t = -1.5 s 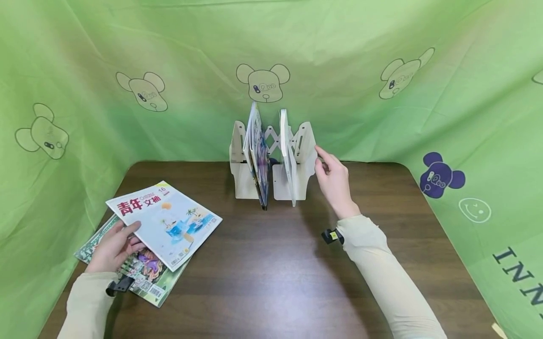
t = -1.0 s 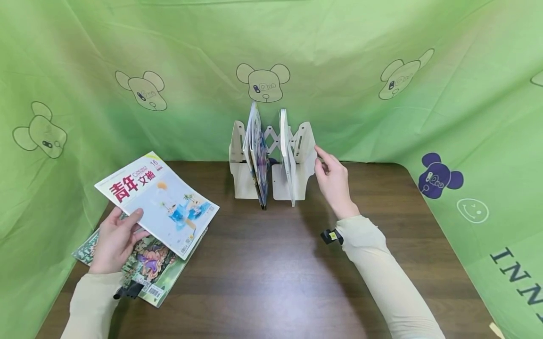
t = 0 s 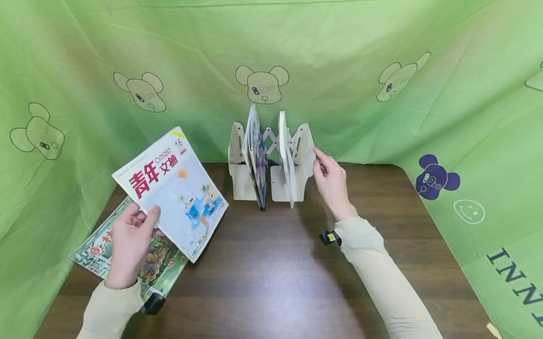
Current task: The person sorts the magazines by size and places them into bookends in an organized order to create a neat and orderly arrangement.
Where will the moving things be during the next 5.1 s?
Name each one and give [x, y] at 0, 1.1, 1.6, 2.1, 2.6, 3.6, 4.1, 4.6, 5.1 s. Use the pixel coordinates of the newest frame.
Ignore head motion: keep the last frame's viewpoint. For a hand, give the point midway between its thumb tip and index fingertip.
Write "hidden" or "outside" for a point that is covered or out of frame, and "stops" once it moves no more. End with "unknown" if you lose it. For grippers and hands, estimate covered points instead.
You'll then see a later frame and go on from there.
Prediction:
pale blue magazine with red title: [172, 193] [200, 199] [227, 200] [246, 186] [254, 169] [271, 144] [283, 141] [279, 151] [278, 153]
left hand: [172, 201] [198, 216] [224, 214] [245, 199] [257, 183] [278, 157] [288, 162] [287, 165] [288, 167]

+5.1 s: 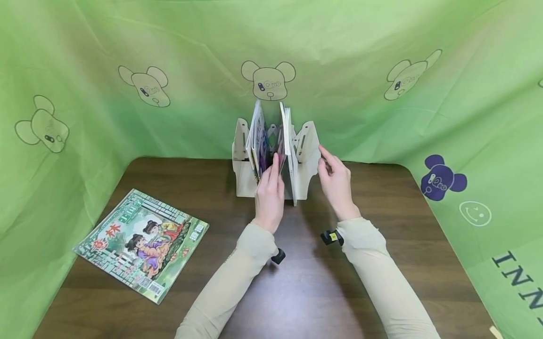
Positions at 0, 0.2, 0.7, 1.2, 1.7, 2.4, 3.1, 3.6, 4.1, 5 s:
pale blue magazine with red title: [283, 151] [281, 151] [274, 152] [265, 154] stops
left hand: [293, 165] [293, 166] [288, 175] [282, 178] [272, 182] [229, 183] [182, 193] [150, 209] [130, 226] [110, 235]

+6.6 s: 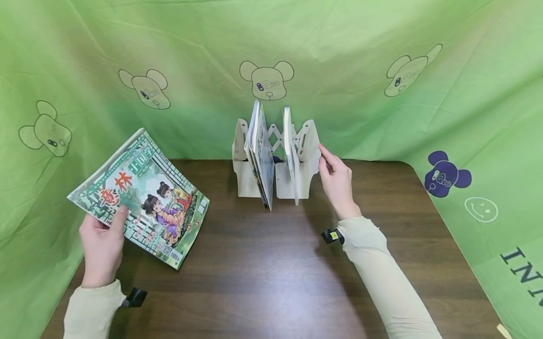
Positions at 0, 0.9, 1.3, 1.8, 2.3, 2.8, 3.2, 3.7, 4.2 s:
green illustrated magazine: [148, 201] [167, 196] [166, 191] [183, 186] [195, 177] [202, 164] [202, 165] [201, 157] [207, 150]
left hand: [137, 198] [163, 195] [164, 195] [181, 189] [195, 180] [206, 167] [207, 164] [211, 161] [221, 156]
right hand: [335, 150] [334, 150] [313, 142] stops

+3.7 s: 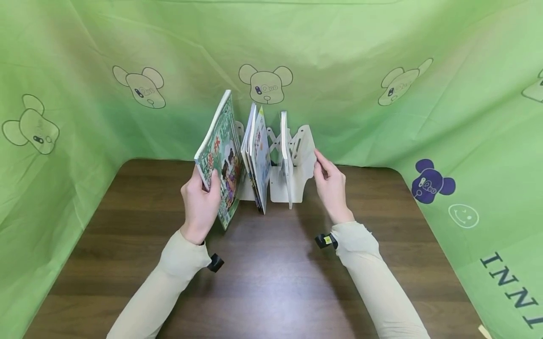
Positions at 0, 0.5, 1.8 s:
left hand: [230, 164] [240, 159] [233, 150]

